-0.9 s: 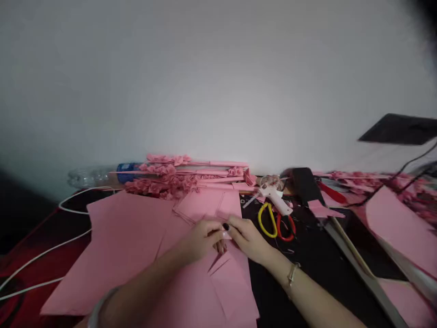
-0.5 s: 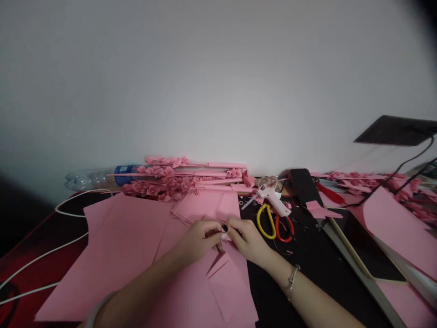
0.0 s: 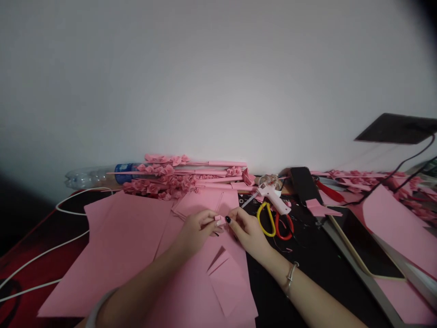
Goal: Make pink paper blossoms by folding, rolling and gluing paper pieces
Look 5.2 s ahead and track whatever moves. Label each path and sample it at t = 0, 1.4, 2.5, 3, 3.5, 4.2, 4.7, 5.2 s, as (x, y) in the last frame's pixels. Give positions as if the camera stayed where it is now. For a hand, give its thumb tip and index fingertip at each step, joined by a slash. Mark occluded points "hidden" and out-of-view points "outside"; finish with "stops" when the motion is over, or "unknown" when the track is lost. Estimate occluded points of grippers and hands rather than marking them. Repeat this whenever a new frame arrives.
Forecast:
small folded pink paper blossom: (221, 222) (222, 224) (224, 225) (223, 226) (223, 225) (223, 226) (222, 228) (222, 231)
left hand: (225, 220)/(221, 223) (223, 221)/(224, 230) (223, 223)/(226, 225) (220, 226)/(219, 230) (220, 223)/(217, 231) (217, 223)/(210, 221) (223, 232)/(220, 223) (222, 239)/(222, 225)
right hand: (228, 219)/(229, 224) (226, 221)/(228, 224) (226, 219)/(228, 223) (224, 225)/(226, 229) (224, 221)/(226, 226) (225, 221)/(228, 228) (224, 225)/(229, 234) (225, 232)/(230, 241)

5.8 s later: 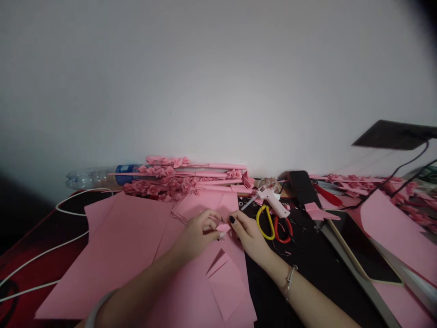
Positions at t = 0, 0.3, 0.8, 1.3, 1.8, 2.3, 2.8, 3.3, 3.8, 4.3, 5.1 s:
left hand: (225, 233)/(220, 222) (224, 230)/(220, 224) (225, 239)/(219, 231) (220, 240)/(217, 237) (219, 239)/(215, 239) (221, 239)/(218, 240) (218, 232)/(222, 237) (217, 233)/(221, 238) (217, 234)/(221, 238) (216, 238)/(220, 240) (219, 232)/(219, 239)
right hand: (229, 218)/(230, 227) (229, 223)/(225, 222) (227, 227)/(231, 234) (226, 236)/(230, 242) (228, 239)/(231, 242) (229, 235)/(232, 241) (229, 234)/(234, 239) (229, 235)/(234, 241) (228, 237)/(232, 242) (228, 239)/(232, 243) (226, 234)/(228, 238)

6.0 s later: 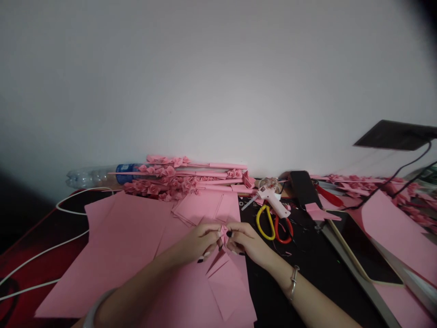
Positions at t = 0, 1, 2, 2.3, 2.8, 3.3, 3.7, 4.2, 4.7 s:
left hand: (221, 233)/(218, 245) (222, 233)/(219, 245) (231, 240)/(216, 241) (226, 230)/(219, 241) (224, 226)/(217, 237) (225, 228)/(218, 239) (224, 232)/(218, 241) (225, 230)/(218, 241) (223, 222)/(219, 243)
right hand: (231, 240)/(230, 245) (224, 230)/(228, 242) (224, 230)/(231, 249) (227, 226)/(229, 245) (226, 229)/(217, 221) (228, 229)/(223, 233) (226, 231)/(228, 242) (226, 229)/(231, 242) (228, 228)/(234, 241)

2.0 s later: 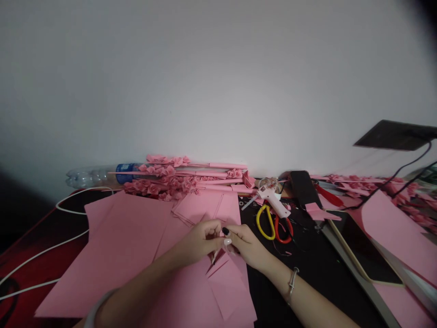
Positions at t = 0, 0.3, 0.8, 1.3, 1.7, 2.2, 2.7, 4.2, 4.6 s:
left hand: (231, 239)/(216, 241) (227, 230)/(219, 241) (224, 226)/(217, 237) (225, 228)/(218, 239) (224, 232)/(218, 241) (225, 230)/(218, 241) (223, 222)/(219, 242) (224, 226)/(216, 237) (218, 228)/(220, 234)
right hand: (224, 230)/(231, 249) (228, 226)/(229, 245) (227, 228)/(217, 221) (229, 229)/(223, 232) (226, 231)/(228, 242) (226, 229)/(231, 242) (228, 228)/(234, 240) (225, 222)/(231, 239) (227, 223)/(228, 236)

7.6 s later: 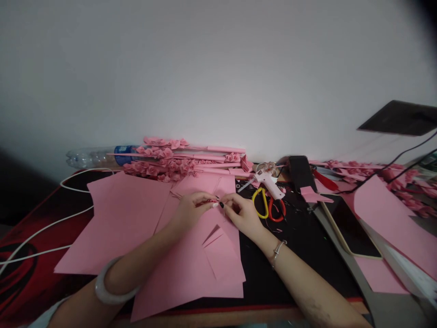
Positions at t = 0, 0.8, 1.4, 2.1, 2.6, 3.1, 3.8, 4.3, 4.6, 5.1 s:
small folded pink paper blossom: (216, 202) (218, 208) (219, 210) (218, 205) (220, 210) stops
left hand: (216, 204)/(217, 202) (222, 212)/(219, 208) (224, 216)/(218, 208) (221, 210)/(217, 199) (220, 215)/(219, 211) (220, 215)/(219, 212) (220, 214)/(220, 211) (221, 215)/(220, 208) (225, 212)/(219, 206) (223, 215)/(219, 205)
right hand: (224, 206)/(221, 205) (219, 203)/(225, 208) (220, 207)/(227, 210) (224, 200)/(226, 203) (220, 206)/(226, 211) (218, 207)/(226, 210) (219, 206)/(228, 209) (219, 207)/(228, 210) (220, 205)/(229, 209) (218, 206)/(223, 207)

